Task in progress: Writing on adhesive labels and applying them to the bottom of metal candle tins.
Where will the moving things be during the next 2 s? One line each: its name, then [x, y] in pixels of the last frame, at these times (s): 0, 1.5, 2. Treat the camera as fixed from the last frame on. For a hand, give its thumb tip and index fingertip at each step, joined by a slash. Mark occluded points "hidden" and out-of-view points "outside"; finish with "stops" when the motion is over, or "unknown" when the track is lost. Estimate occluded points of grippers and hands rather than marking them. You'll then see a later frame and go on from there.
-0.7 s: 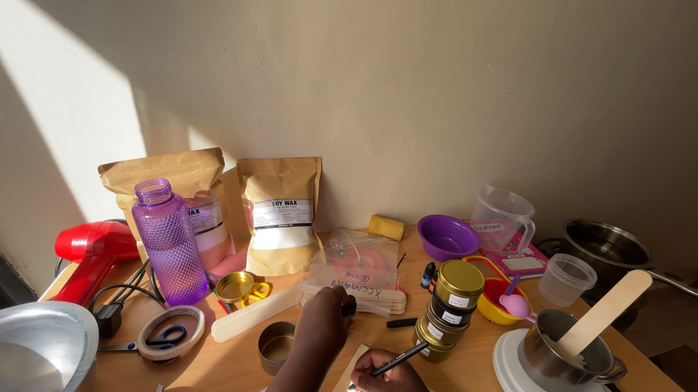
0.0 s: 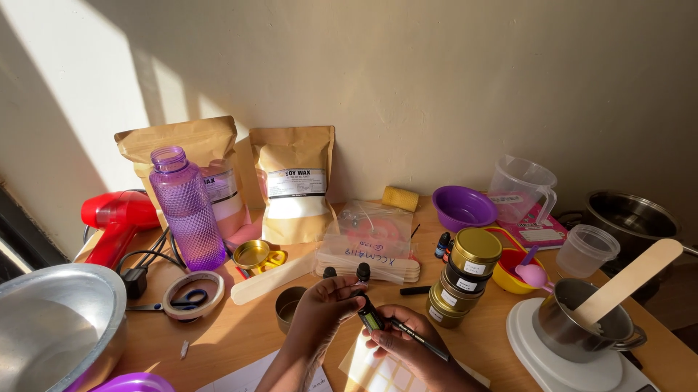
black pen: [417, 339] [413, 324] [410, 326]
small dark oil bottle with green label: [370, 316] [338, 333] [340, 333]
left hand: [364, 300]/[362, 282] [339, 315]/[338, 327] [341, 316]/[340, 327]
right hand: [374, 332]/[369, 321] [380, 347]/[382, 342] [377, 351]/[382, 347]

